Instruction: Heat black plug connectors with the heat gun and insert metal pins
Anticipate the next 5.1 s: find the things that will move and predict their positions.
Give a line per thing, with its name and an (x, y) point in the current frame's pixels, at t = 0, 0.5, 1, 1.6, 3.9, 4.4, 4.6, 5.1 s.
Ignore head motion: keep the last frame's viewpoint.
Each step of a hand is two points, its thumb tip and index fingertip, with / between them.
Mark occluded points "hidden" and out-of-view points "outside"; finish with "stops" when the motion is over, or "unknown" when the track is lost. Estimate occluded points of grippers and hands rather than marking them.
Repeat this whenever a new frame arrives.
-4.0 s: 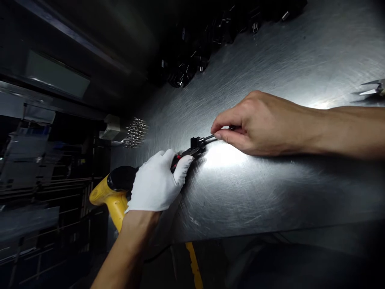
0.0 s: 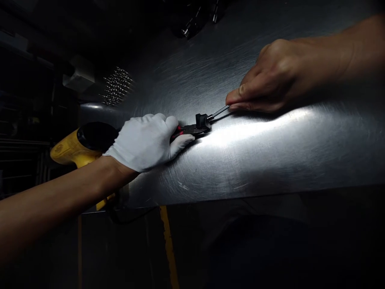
red-and-black handled pliers: (183, 130) (184, 134) (185, 134) (185, 125) outside (335, 150) (277, 127) (128, 67)
thin metal rod tool: hidden (228, 105) (226, 121) (234, 126) hidden (196, 92) (188, 88) (201, 66)
black plug connector: (202, 121) (204, 126) (208, 126) (205, 113) hidden hidden hidden hidden
left hand: (191, 139)/(171, 132) (193, 140)/(174, 130) (194, 141)/(178, 129) (195, 131)/(173, 127) outside unknown

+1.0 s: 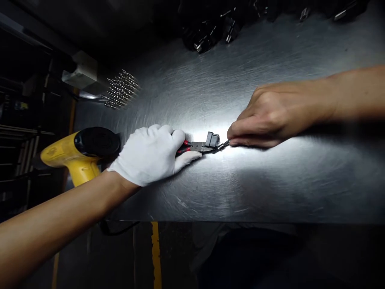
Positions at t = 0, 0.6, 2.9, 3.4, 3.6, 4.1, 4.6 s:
red-and-black handled pliers: (189, 146) (190, 138) outside (336, 183) (284, 156) (142, 82) (161, 94)
thin metal rod tool: (232, 140) (240, 147) hidden (206, 109) (198, 103) (213, 84) (204, 41)
black plug connector: (212, 140) (212, 129) hidden hidden hidden hidden hidden
left hand: (198, 155)/(182, 139) (200, 146)/(177, 137) outside unknown
right hand: (236, 144)/(238, 145) (246, 154)/(242, 151) unknown

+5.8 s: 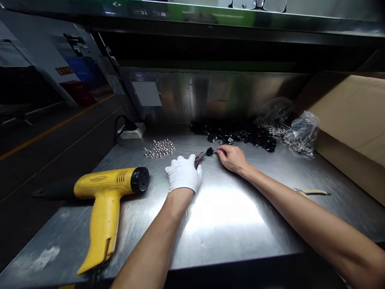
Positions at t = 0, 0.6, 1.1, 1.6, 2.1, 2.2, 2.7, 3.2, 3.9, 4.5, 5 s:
red-and-black handled pliers: (199, 160) (200, 163) (201, 163) (201, 167) (201, 168) (201, 168) (203, 168) (205, 168) (205, 168) (185, 173) outside
thin metal rod tool: (218, 151) (220, 154) (222, 155) (221, 158) (219, 159) (219, 159) (220, 160) (219, 162) (222, 164) (225, 161) (229, 172)
black plug connector: (209, 152) (213, 157) (215, 158) (212, 161) (212, 163) (213, 163) (214, 163) (214, 162) (214, 163) (197, 155) outside
left hand: (200, 165)/(193, 161) (200, 171)/(196, 165) (204, 169)/(197, 164) (204, 171)/(196, 170) (203, 174)/(197, 174) (203, 175)/(198, 175) (203, 175)/(201, 176) (204, 175)/(204, 176) (204, 176)/(203, 178) (185, 186)/(188, 185) outside/(21, 277)
right hand: (216, 154)/(218, 150) (219, 155)/(219, 153) (223, 156)/(219, 155) (221, 159)/(217, 158) (220, 161)/(215, 159) (220, 161)/(215, 159) (220, 161)/(214, 159) (218, 164)/(212, 157) (218, 164)/(211, 158) (222, 162)/(225, 162) (124, 219)/(140, 223)

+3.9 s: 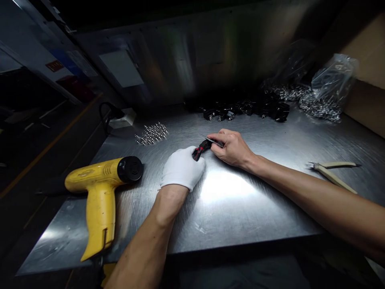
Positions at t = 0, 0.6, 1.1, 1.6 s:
red-and-black handled pliers: (199, 150) (173, 158) outside outside
thin metal rod tool: (219, 143) (223, 140) (228, 152) (228, 152)
black plug connector: (208, 144) (183, 136) outside outside
yellow heat gun: (101, 175) (101, 175) (101, 175) (120, 182)
left hand: (199, 159)/(199, 160) (173, 173)/(178, 172) outside/(22, 270) outside/(24, 268)
right hand: (214, 144)/(205, 138) (219, 141)/(224, 141) (111, 213)/(134, 212) (108, 218)/(121, 211)

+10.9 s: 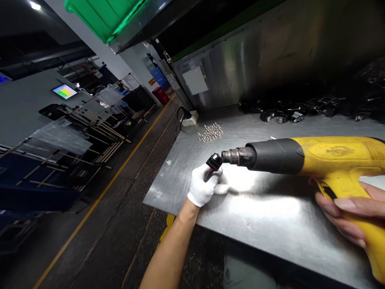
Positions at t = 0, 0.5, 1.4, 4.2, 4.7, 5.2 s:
red-and-black handled pliers: (209, 173) (210, 172) (209, 172) (201, 168) stops
left hand: (220, 173)/(219, 175) (218, 173)/(219, 175) (217, 172)/(219, 173) (204, 168)/(198, 166) stops

